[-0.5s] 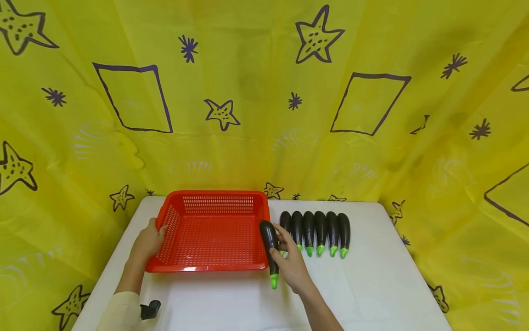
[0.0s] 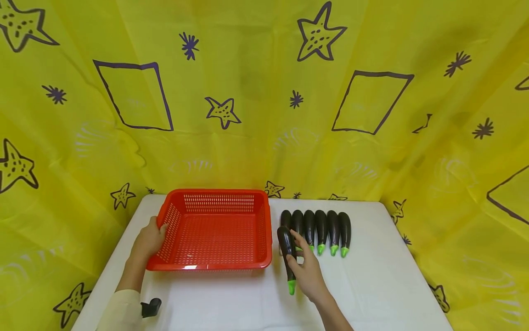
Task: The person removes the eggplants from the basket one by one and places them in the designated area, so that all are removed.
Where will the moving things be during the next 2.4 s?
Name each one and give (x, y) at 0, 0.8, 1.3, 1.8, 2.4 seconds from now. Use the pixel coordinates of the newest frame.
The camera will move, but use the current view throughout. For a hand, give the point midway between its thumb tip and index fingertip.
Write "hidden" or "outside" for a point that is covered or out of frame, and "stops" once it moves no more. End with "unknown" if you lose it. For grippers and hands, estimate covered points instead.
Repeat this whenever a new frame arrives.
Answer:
dark eggplant with green stem: (288, 257) (320, 264) (342, 258) (354, 253) (361, 243)
right hand: (293, 244) (326, 253) (349, 248) (362, 243) (368, 235)

